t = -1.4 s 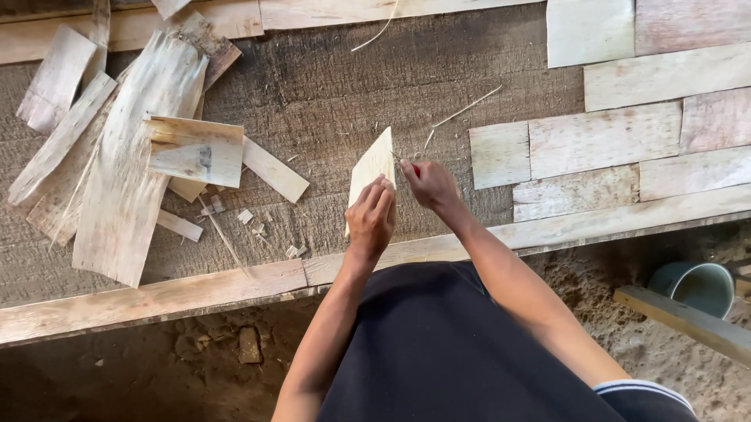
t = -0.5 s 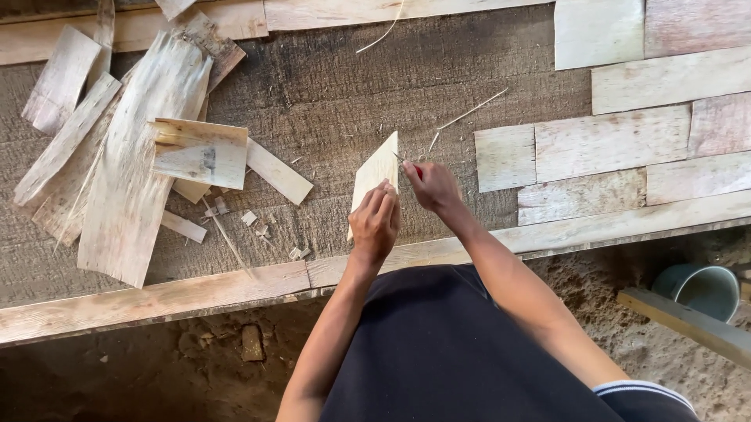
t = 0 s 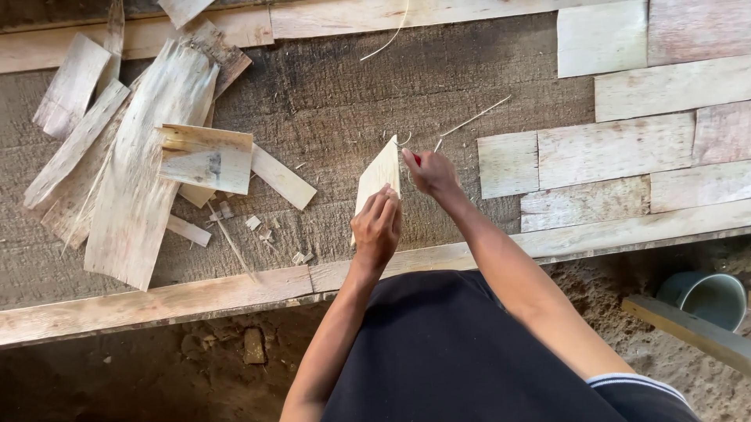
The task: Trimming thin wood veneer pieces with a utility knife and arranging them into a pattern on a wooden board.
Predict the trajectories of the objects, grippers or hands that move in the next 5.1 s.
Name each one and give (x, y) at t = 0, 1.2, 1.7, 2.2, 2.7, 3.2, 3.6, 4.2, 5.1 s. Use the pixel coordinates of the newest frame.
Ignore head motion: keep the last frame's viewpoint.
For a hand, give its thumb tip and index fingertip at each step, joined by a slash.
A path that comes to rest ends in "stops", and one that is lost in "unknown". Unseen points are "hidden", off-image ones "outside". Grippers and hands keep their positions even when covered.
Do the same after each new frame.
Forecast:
red utility knife: (410, 154) (463, 209) (504, 230) (581, 223) (652, 178) (597, 78) (566, 81) (581, 83) (585, 70)
short pale rectangular veneer piece: (377, 185) (378, 203) (438, 218) (539, 198) (614, 130) (527, 61) (504, 57) (515, 50) (519, 47)
thin wood sliver: (475, 116) (475, 116) (475, 116) (475, 116) (484, 112) (405, 131) (401, 146) stops
left hand: (397, 199)/(398, 198) (315, 192)/(316, 196) (386, 190)/(388, 189) (522, 205)/(520, 201) (463, 129)/(459, 124) (403, 160)/(396, 157) (444, 99)/(439, 84) (477, 95)/(465, 73) (489, 93)/(470, 63)
right hand: (402, 154)/(420, 179) (448, 186)/(444, 197) (485, 220)/(496, 228) (564, 208)/(561, 215) (636, 156)/(643, 167) (578, 60)/(579, 64) (554, 89)/(549, 88) (566, 80)/(562, 77) (573, 77)/(577, 62)

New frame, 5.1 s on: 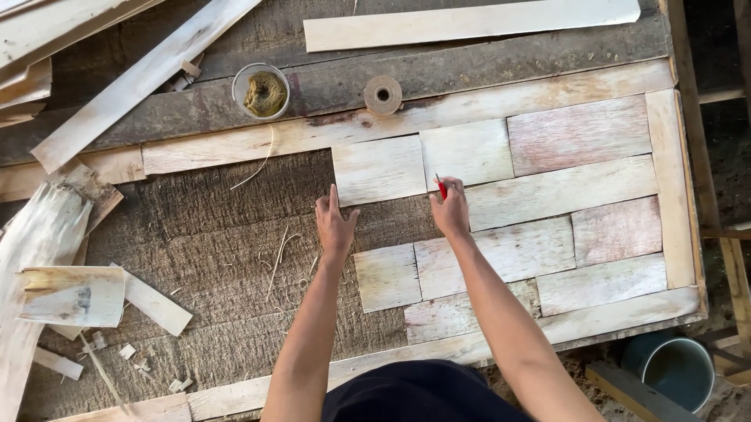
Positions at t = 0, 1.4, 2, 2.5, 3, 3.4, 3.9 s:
red utility knife: (442, 190) (434, 163) (439, 166) (438, 165) (438, 224) (426, 318) (386, 361)
left hand: (356, 212)/(333, 186) (367, 204)/(330, 183) (364, 204)/(332, 182) (361, 207)/(331, 185) (347, 233)/(337, 217) (341, 329)/(334, 313) (333, 358)/(324, 331)
right hand: (431, 196)/(435, 182) (423, 174)/(421, 170) (423, 175)/(422, 169) (422, 176)/(422, 170) (413, 228)/(423, 234) (416, 331)/(416, 320) (385, 380)/(393, 367)

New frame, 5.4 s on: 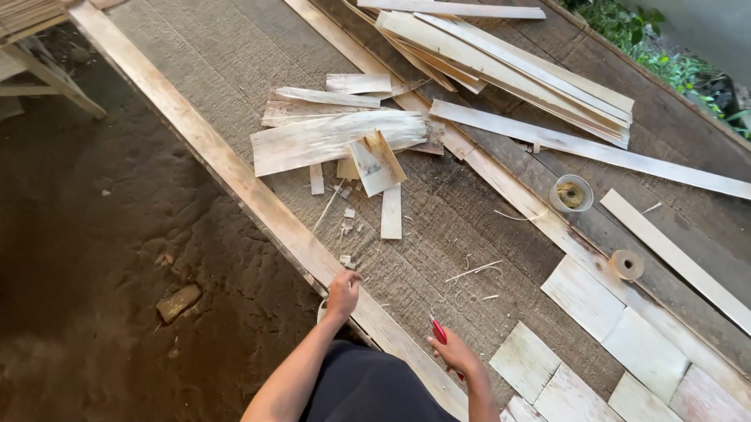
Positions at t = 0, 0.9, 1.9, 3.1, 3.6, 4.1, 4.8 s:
red utility knife: (440, 335) (405, 289) (412, 263) (459, 290) (497, 362) (543, 412) (574, 400)
long wide veneer sheet with frayed end: (338, 138) (348, 153) (382, 100) (473, 254) (490, 312) (506, 343) (509, 327)
left hand: (355, 283)/(362, 280) (312, 167)/(316, 152) (319, 93)/(316, 102) (402, 219)/(433, 223) (450, 298)/(467, 267) (464, 304)/(457, 269) (487, 293)/(477, 263)
right hand: (427, 339)/(431, 334) (390, 286)/(401, 283) (405, 255)/(401, 256) (473, 276)/(477, 269) (517, 344)/(510, 353) (558, 391)/(551, 400) (583, 381)/(582, 388)

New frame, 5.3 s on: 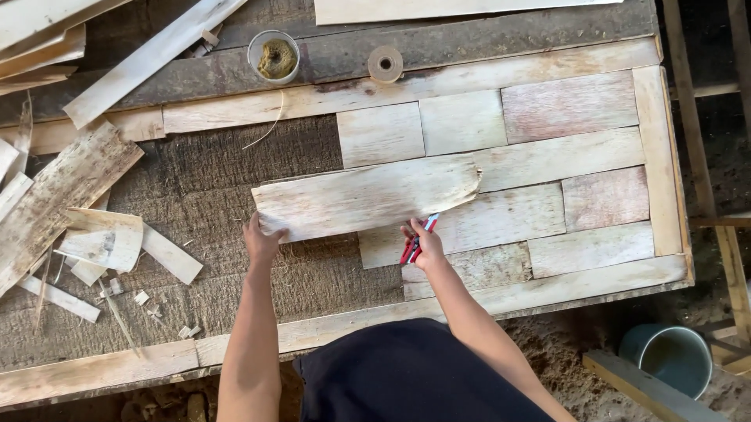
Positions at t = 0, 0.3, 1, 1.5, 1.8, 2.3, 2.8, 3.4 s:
red utility knife: (418, 240) (417, 242) (443, 233) (499, 218) (501, 216) (514, 209) (459, 223) (391, 264)
long wide veneer sheet with frayed end: (367, 197) (366, 199) (396, 190) (451, 177) (452, 176) (469, 167) (401, 195) (324, 259)
left hand: (289, 230)/(257, 213) (287, 231)/(256, 217) (309, 224)/(281, 206) (371, 206)/(343, 186) (374, 205)/(347, 187) (385, 200)/(359, 181) (316, 224)/(288, 225) (241, 270)/(234, 252)
right hand: (410, 219)/(414, 220) (410, 219)/(412, 221) (436, 212)/(442, 219) (497, 196)/(502, 203) (495, 196)/(501, 200) (513, 188)/(518, 192) (447, 207)/(453, 210) (375, 253)/(379, 258)

